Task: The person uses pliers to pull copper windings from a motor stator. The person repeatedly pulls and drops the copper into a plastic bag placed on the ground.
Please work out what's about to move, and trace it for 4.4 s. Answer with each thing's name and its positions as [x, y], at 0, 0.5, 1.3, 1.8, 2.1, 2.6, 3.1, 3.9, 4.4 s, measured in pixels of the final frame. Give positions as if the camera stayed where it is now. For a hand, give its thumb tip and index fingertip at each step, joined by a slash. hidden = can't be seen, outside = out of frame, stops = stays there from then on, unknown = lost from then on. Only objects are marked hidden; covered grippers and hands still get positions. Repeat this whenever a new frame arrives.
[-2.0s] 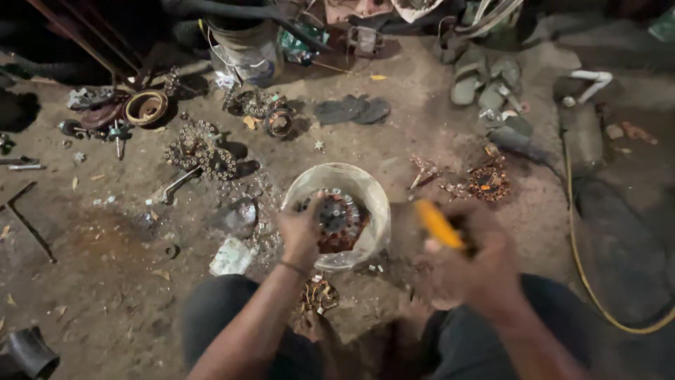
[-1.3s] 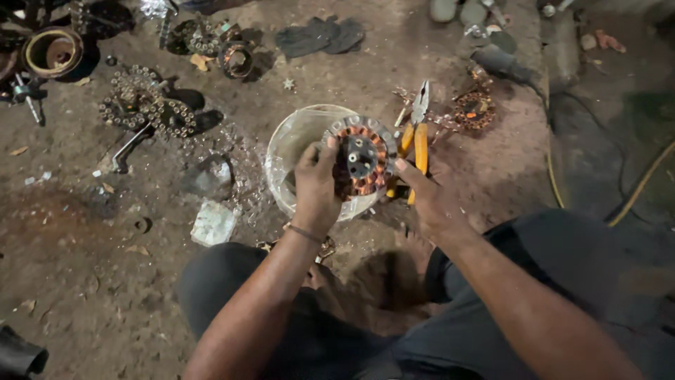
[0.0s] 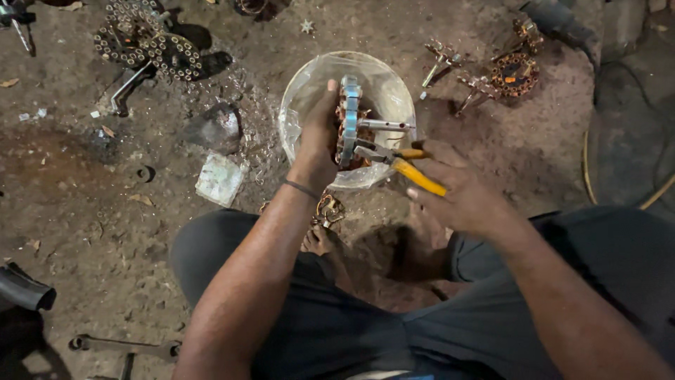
round motor stator with copper windings: [350, 122] [358, 116] [322, 105] [346, 89] [350, 110] [335, 104] [315, 99] [365, 127] [363, 130]
yellow-handled pliers: [401, 163] [404, 171] [378, 183] [401, 167] [397, 172] [414, 122] [390, 171] [414, 130] [424, 123]
left hand: [333, 82]/[360, 99] [339, 75]/[334, 97] [277, 71]/[298, 70] [336, 77]/[321, 64] [359, 82]/[340, 80] [327, 73]/[314, 79] [287, 73]/[289, 93] [336, 98]/[348, 100] [347, 99]/[373, 111]
right hand: [412, 194]/[402, 161] [412, 183]/[415, 154] [378, 210]/[372, 199] [404, 200]/[395, 188] [402, 185]/[405, 164] [420, 149]/[440, 125] [401, 193]/[384, 180] [404, 164]/[401, 148] [425, 180]/[403, 145]

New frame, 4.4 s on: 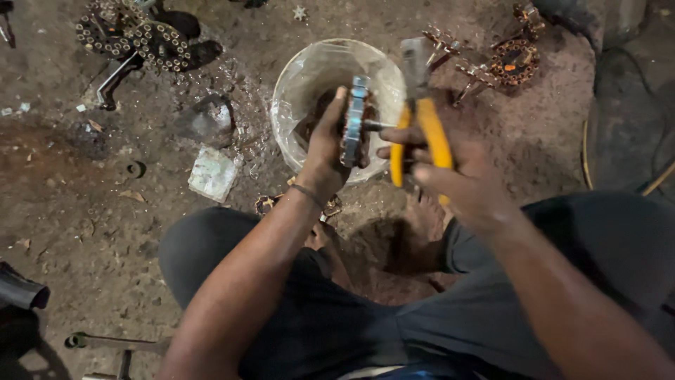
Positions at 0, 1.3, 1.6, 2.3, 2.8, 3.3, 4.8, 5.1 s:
round motor stator with copper windings: [356, 122] [341, 115] [336, 99] [338, 97] [314, 97] [339, 90] [319, 96] [326, 92]
yellow-handled pliers: [420, 114] [395, 160] [394, 159] [394, 177] [373, 177] [396, 167] [393, 147] [371, 165]
left hand: [339, 90]/[367, 102] [320, 80]/[337, 90] [312, 70]/[314, 78] [325, 73]/[311, 65] [280, 74]/[292, 66] [322, 70]/[310, 49] [322, 78]/[295, 87] [331, 84]/[309, 86]
right hand: [421, 175]/[398, 138] [411, 189]/[403, 153] [403, 183]/[409, 165] [389, 198]/[396, 203] [376, 204]/[374, 211] [387, 200]/[392, 195] [392, 169]/[385, 166] [380, 192]/[372, 183]

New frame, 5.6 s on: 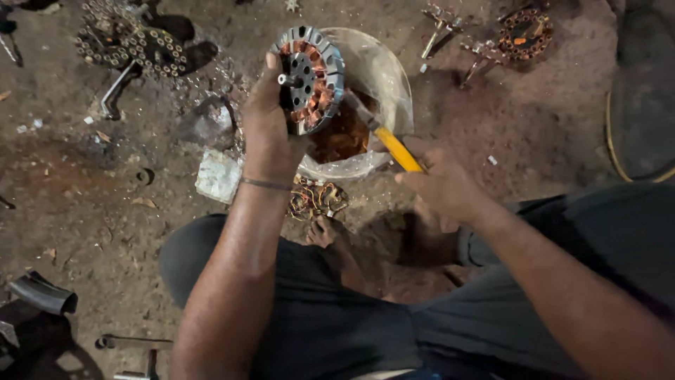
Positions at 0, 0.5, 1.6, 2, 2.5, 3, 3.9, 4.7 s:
round motor stator with copper windings: [308, 80] [307, 83] [313, 88] [288, 81] [354, 84] [344, 72] [311, 95] [355, 129]
yellow-handled pliers: [386, 137] [385, 140] [379, 191] [367, 166] [422, 151] [429, 124] [407, 121] [392, 124]
left hand: [268, 58]/[292, 53] [264, 63]/[301, 54] [268, 61]/[280, 55] [246, 63]/[247, 50] [335, 61]/[338, 54] [327, 40]/[333, 32] [281, 73]/[278, 69] [341, 87]/[361, 92]
right hand: [401, 180]/[382, 148] [403, 174]/[388, 142] [381, 228]/[366, 215] [376, 196]/[365, 191] [430, 178]/[415, 164] [431, 144]/[426, 111] [414, 160]/[401, 134] [395, 173]/[382, 140]

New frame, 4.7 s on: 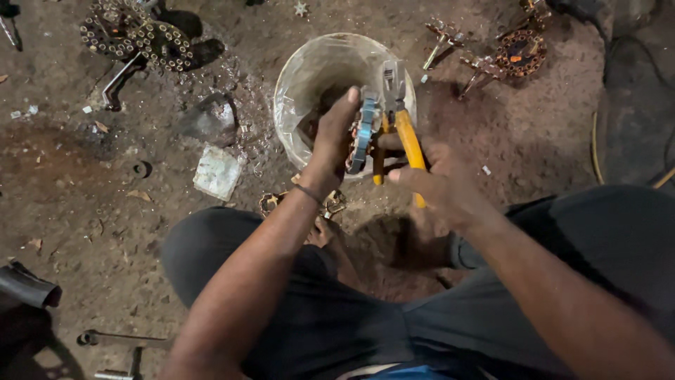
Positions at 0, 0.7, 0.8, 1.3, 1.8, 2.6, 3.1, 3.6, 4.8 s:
round motor stator with copper windings: [362, 132] [317, 101] [327, 105] [339, 103] [336, 90] [311, 93] [327, 95] [333, 104] [344, 100]
yellow-handled pliers: [399, 129] [385, 158] [386, 158] [391, 157] [403, 154] [379, 170] [384, 171] [390, 176] [396, 173]
left hand: [351, 91]/[369, 98] [296, 74]/[331, 78] [304, 71]/[333, 81] [320, 73]/[330, 91] [325, 57]/[302, 75] [251, 46]/[260, 88] [281, 49]/[284, 89] [285, 54]/[289, 96] [344, 78]/[331, 57]
right hand: [400, 176]/[388, 145] [393, 190]/[388, 155] [395, 188]/[388, 151] [402, 187]/[398, 149] [410, 174]/[423, 140] [377, 207]/[379, 191] [385, 200]/[390, 200] [395, 194]/[390, 197] [389, 205]/[389, 182]

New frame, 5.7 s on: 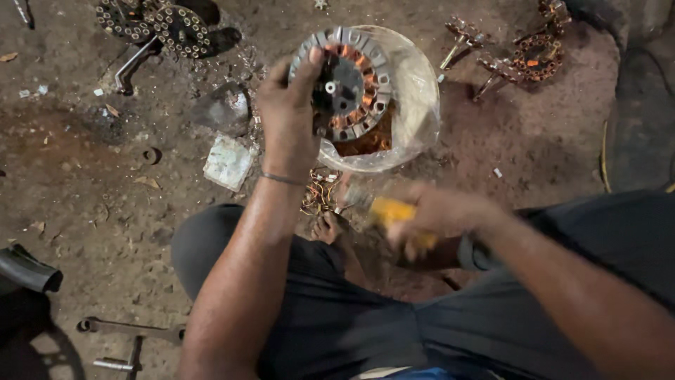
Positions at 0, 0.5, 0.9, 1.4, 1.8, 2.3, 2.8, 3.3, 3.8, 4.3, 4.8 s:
round motor stator with copper windings: [341, 84] [326, 77] [334, 88] [335, 92] [353, 107] [360, 105] [328, 105] [316, 90] [327, 95] [344, 110] [355, 109]
yellow-handled pliers: [388, 211] [405, 172] [390, 177] [388, 156] [399, 160] [418, 158] [369, 186] [403, 161] [400, 152] [403, 154] [407, 155]
left hand: [315, 61]/[317, 66] [292, 59]/[292, 62] [294, 71]/[318, 77] [295, 79]/[325, 78] [301, 84]/[349, 84] [346, 78]/[355, 74] [307, 94]/[343, 91] [294, 74]/[308, 68] [303, 79]/[324, 73] [321, 89]/[354, 92] [339, 87]/[356, 85]
right hand: [391, 237]/[377, 221] [407, 200]/[406, 186] [401, 201]/[384, 189] [407, 203]/[390, 179] [407, 199]/[391, 177] [424, 182]/[428, 159] [385, 207]/[369, 217] [405, 193]/[399, 181] [410, 186]/[401, 165] [413, 190]/[408, 153] [409, 170]/[423, 128]

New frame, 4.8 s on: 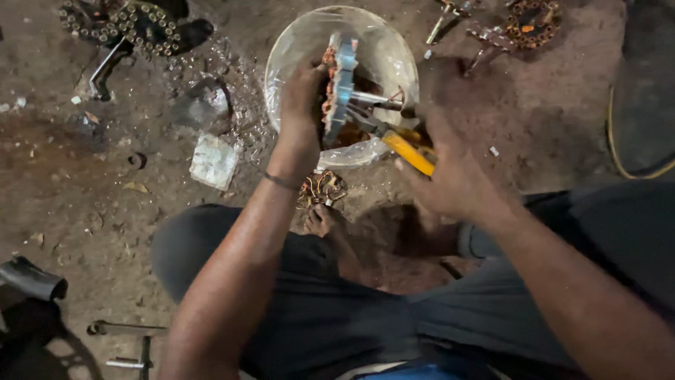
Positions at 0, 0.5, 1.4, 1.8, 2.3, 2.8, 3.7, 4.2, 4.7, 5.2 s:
round motor stator with copper windings: [337, 91] [341, 89] [352, 102] [358, 101] [347, 114] [353, 111] [353, 106] [333, 75] [304, 80] [325, 83]
yellow-handled pliers: [392, 138] [379, 184] [396, 154] [399, 168] [371, 206] [395, 158] [379, 197] [348, 204] [371, 157] [381, 158]
left hand: [317, 68]/[336, 64] [319, 71]/[318, 55] [337, 74]/[348, 69] [340, 79]/[349, 74] [334, 80]/[340, 69] [329, 88]/[345, 87] [326, 85]/[364, 85] [307, 68]/[354, 72] [266, 69]/[298, 51] [297, 78]/[288, 50]
right hand: [395, 154]/[408, 108] [379, 233]/[368, 214] [401, 180]/[405, 149] [395, 185]/[408, 172] [369, 255]/[355, 233] [399, 183]/[413, 167] [374, 250]/[368, 232] [355, 271]/[348, 252] [360, 198]/[367, 191] [378, 198]/[385, 183]

